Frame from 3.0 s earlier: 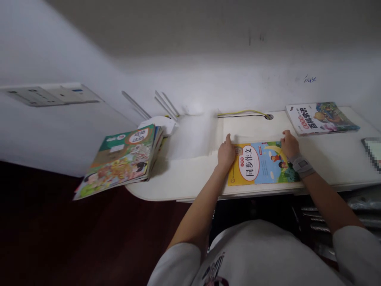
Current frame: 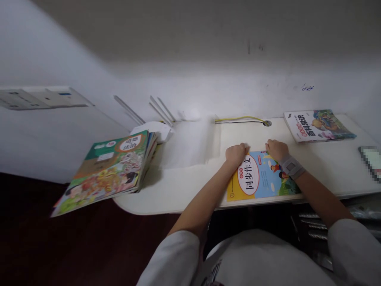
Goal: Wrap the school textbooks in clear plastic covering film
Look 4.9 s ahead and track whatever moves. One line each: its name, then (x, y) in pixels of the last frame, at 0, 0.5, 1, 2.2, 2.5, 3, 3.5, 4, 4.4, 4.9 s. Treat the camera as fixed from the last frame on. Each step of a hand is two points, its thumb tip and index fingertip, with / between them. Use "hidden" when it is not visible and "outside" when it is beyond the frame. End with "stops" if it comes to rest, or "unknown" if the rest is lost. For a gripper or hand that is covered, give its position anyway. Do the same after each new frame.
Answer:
yellow and blue workbook: (262, 176) (264, 174) (263, 175) (315, 122) (316, 123) stops
green illustrated textbook: (106, 170) (106, 170) (106, 170) (106, 170) (106, 170) (106, 170) (106, 170) (106, 170) (106, 170) (92, 174)
clear plastic book cover: hidden hidden hidden hidden hidden hidden (195, 144) (231, 153) (242, 169) (230, 168)
left hand: (248, 148)/(243, 150) (242, 148)/(238, 152) (231, 149)/(233, 158) (298, 116)/(297, 117) (297, 116)/(295, 118) (218, 133)/(217, 123) (179, 165)/(175, 158) (246, 182)/(255, 169) (253, 199)/(263, 190) (138, 170)/(126, 164)
right hand: (266, 144)/(269, 146) (281, 141)/(284, 143) (282, 142)/(283, 143) (309, 157)/(307, 156) (309, 157)/(307, 155) (310, 158)/(308, 156) (310, 161)/(308, 157) (288, 162)/(285, 157) (260, 185)/(254, 174) (268, 193)/(263, 180)

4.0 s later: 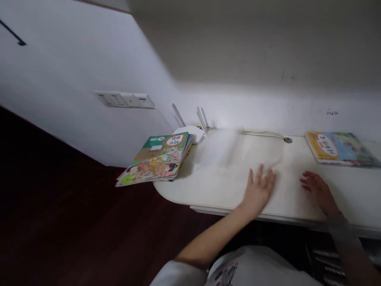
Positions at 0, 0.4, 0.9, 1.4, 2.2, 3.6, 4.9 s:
green illustrated textbook: (156, 159) (156, 159) (153, 159) (159, 138) (242, 173) (255, 172) (261, 178)
clear plastic book cover: (253, 161) (262, 179) (249, 177) (251, 175) (259, 178) (259, 178) (262, 183)
left hand: (266, 189)/(277, 179) (276, 205)/(284, 198) (179, 162)/(172, 156) (148, 155)/(151, 150) (222, 176)/(222, 170) (292, 211)/(292, 192) (296, 213)/(297, 193)
right hand: (309, 179)/(306, 174) (279, 196)/(274, 185) (285, 207)/(281, 193) (272, 204)/(270, 189) (285, 203)/(285, 188) (298, 198)/(301, 187) (299, 197)/(298, 187)

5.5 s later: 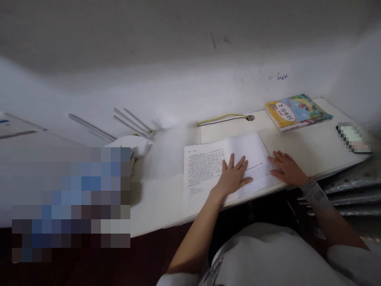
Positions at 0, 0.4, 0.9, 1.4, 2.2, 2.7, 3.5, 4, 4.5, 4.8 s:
green illustrated textbook: (226, 170) (227, 169) (228, 169) (230, 169) (234, 166) (235, 166) (240, 163) (244, 162) stops
clear plastic book cover: (235, 168) (236, 168) (236, 168) (236, 170) (239, 167) (241, 166) (245, 164) (247, 163) stops
left hand: (253, 180)/(248, 162) (254, 179)/(250, 161) (255, 178)/(252, 159) (261, 178)/(258, 158) (268, 174)/(266, 154) (264, 174)/(256, 153) (270, 172)/(263, 151) (274, 169)/(268, 149) (216, 174)/(204, 162) (214, 175)/(207, 164)
right hand: (272, 172)/(269, 158) (275, 168)/(270, 156) (275, 167)/(270, 155) (275, 169)/(268, 157) (274, 168)/(267, 157) (275, 163)/(268, 150) (274, 164)/(266, 152) (274, 163)/(267, 151) (275, 160)/(269, 150) (266, 170)/(258, 161)

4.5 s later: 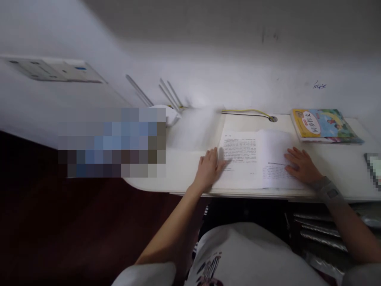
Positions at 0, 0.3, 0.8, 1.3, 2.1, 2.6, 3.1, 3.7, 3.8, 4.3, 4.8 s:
clear plastic book cover: (260, 162) (258, 161) (259, 163) (259, 162) (257, 168) (257, 167) (252, 166) (252, 166) (253, 166) (252, 166) (254, 164)
left hand: (227, 161)/(219, 148) (225, 163)/(222, 150) (221, 149)/(225, 141) (228, 178)/(234, 161) (192, 174)/(198, 160) (233, 166)/(223, 153) (223, 165)/(219, 154) unknown
right hand: (286, 167)/(283, 156) (275, 174)/(269, 163) (271, 177)/(268, 164) (272, 177)/(268, 164) (278, 183)/(273, 169) (277, 182)/(273, 169) (260, 177)/(260, 158) (267, 173)/(269, 157) (267, 173)/(269, 157) (270, 173)/(271, 157) (274, 191)/(272, 179)

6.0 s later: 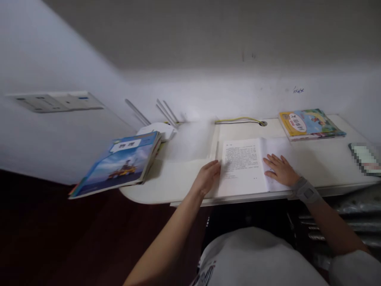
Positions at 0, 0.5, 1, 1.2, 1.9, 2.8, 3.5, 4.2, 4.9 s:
green illustrated textbook: (260, 166) (260, 163) (283, 162) (282, 161) (280, 162) (267, 162) (268, 163) (270, 165) (261, 163)
clear plastic book cover: (252, 168) (253, 167) (236, 168) (233, 168) (234, 167) (229, 165) (226, 163) (225, 165) (221, 168)
left hand: (219, 163)/(222, 161) (233, 155)/(233, 157) (263, 162)/(261, 155) (263, 174)/(258, 162) (264, 175)/(258, 162) (238, 168)/(233, 158) (239, 171)/(234, 160) (236, 171)/(232, 159) (261, 196)/(258, 167)
right hand: (266, 172)/(264, 160) (265, 172)/(263, 160) (297, 156)/(290, 152) (295, 161)/(291, 155) (295, 157)/(294, 152) (244, 169)/(242, 159) (242, 145)/(246, 133) (241, 148)/(244, 141) (253, 157)/(251, 143)

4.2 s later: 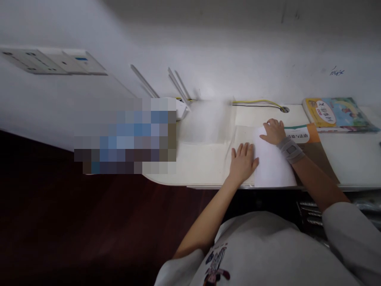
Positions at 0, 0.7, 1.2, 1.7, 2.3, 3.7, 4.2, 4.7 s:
green illustrated textbook: (290, 156) (287, 154) (286, 155) (284, 155) (284, 156) (284, 160) (301, 151) (295, 156)
clear plastic book cover: (245, 151) (242, 154) (243, 153) (241, 154) (241, 155) (243, 162) (296, 151) (291, 156)
left hand: (256, 159)/(252, 145) (287, 188)/(283, 158) (280, 191)/(280, 163) (274, 188)/(277, 178) (282, 172)/(274, 158) (238, 142)/(236, 150) (321, 188)/(312, 143) (334, 192)/(336, 159)
right hand: (261, 135)/(264, 127) (276, 146)/(274, 131) (273, 147)/(271, 133) (271, 153)/(267, 142) (272, 149)/(268, 136) (272, 163)/(270, 145) (319, 178)/(311, 142) unknown

